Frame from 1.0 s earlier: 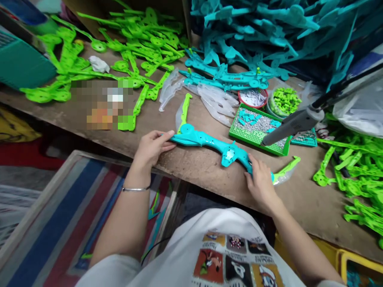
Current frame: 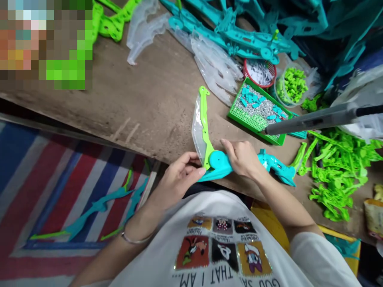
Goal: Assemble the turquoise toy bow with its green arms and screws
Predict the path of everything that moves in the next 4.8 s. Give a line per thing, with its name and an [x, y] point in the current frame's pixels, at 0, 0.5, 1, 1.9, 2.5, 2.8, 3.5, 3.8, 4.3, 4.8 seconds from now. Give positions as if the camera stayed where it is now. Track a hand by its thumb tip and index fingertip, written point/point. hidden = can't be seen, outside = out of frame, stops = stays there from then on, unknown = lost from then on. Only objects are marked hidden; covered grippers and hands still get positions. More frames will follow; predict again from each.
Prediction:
turquoise toy bow with green arms: [251, 161] [249, 165] [251, 165] [250, 161] [249, 162] [250, 161] [259, 152] [261, 150] [263, 147] [256, 145]
gray electric screwdriver: [314, 121] [314, 121] [314, 121] [314, 121] [314, 121] [314, 121] [314, 121] [314, 121] [314, 121] [315, 112]
left hand: [204, 169]/[205, 159] [212, 183]/[211, 162] [216, 181]/[214, 141] [214, 174]/[214, 134] [215, 177]/[202, 124] [213, 172]/[202, 125] [213, 156]/[210, 159] [209, 153]/[205, 151] [203, 148]/[205, 146] [203, 147]/[204, 146]
right hand: [221, 141]/[228, 158] [224, 147]/[235, 164] [222, 148]/[233, 164] [223, 145]/[234, 161] [222, 146]/[231, 162] [223, 143]/[232, 159] [214, 127]/[221, 141] [218, 126]/[222, 139] [235, 128]/[233, 133] [275, 120]/[285, 110]

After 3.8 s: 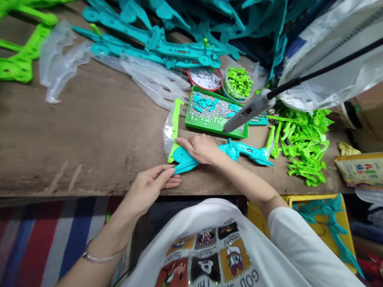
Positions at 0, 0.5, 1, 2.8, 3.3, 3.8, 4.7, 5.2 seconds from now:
turquoise toy bow with green arms: [226, 150] [224, 147] [220, 149] [213, 157] [229, 151] [207, 151] stops
gray electric screwdriver: [248, 112] [248, 112] [245, 106] hidden hidden [316, 151] [309, 142] [311, 140]
left hand: [174, 170]/[175, 169] [166, 167]/[172, 164] [167, 166]/[171, 163] [165, 164]/[178, 162] [167, 165]/[175, 164] [137, 172]/[128, 174] [203, 112]/[199, 115] [232, 150]/[231, 153]
right hand: [176, 141]/[190, 150] [196, 137]/[198, 141] [223, 120]/[230, 108] unknown

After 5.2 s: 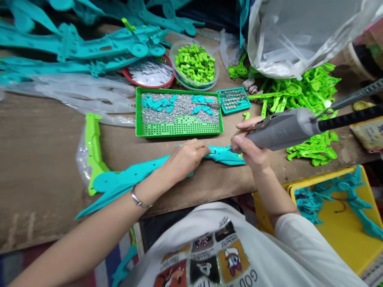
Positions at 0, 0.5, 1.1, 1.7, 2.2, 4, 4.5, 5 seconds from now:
gray electric screwdriver: [279, 131] [284, 130] [281, 128] [254, 97] [227, 93] [240, 127] [239, 134] [230, 135]
left hand: [206, 152]/[209, 154] [208, 160]/[216, 153] [212, 160]/[217, 154] [211, 164]/[212, 153] [179, 143]/[170, 128] [210, 172]/[217, 160] stops
right hand: [236, 136]/[241, 127] [239, 136]/[242, 127] [242, 133]/[244, 125] [216, 100]/[219, 100] [190, 98]/[197, 93] [202, 136]/[207, 132] [201, 142]/[206, 133] [191, 150]/[199, 143]

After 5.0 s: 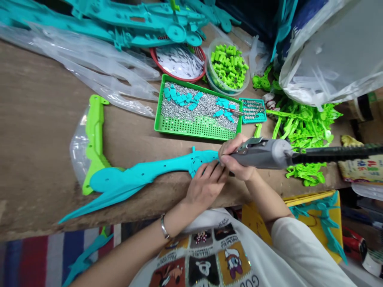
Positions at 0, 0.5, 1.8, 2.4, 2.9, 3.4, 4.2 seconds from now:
gray electric screwdriver: [261, 154] [256, 110] [276, 163] [275, 123] [247, 111] [317, 141] [284, 147]
right hand: [219, 160]/[224, 153] [224, 105]/[229, 101] [236, 161]/[241, 157] [236, 119]/[240, 110] [216, 108]/[219, 104] [264, 135]/[269, 127] [251, 150]/[254, 143]

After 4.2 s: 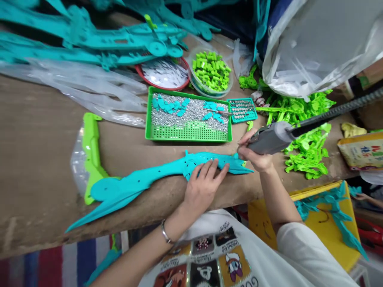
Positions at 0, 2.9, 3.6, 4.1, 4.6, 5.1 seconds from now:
gray electric screwdriver: [269, 140] [254, 146] [250, 148] [238, 148] [202, 111] [188, 111]
left hand: [216, 177]/[228, 165] [199, 181]/[179, 157] stops
right hand: [238, 146]/[241, 139] [214, 149]/[218, 145] [211, 150]/[214, 141] [201, 158]/[209, 151] [161, 118]/[172, 108] [148, 118]/[162, 112]

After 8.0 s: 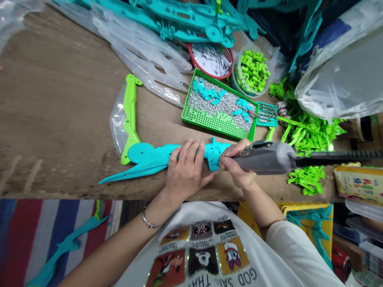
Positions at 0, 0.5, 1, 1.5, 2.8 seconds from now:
gray electric screwdriver: [263, 159] [254, 101] [231, 97] [278, 124] [228, 97]
left hand: [215, 170]/[205, 144] [215, 169]/[206, 146] [218, 170]/[219, 155] [221, 172]/[227, 159] [220, 171]/[227, 158]
right hand: [221, 160]/[227, 155] [213, 96]/[219, 90] [192, 96]/[198, 94] [218, 128]/[225, 111] [191, 95]/[197, 91]

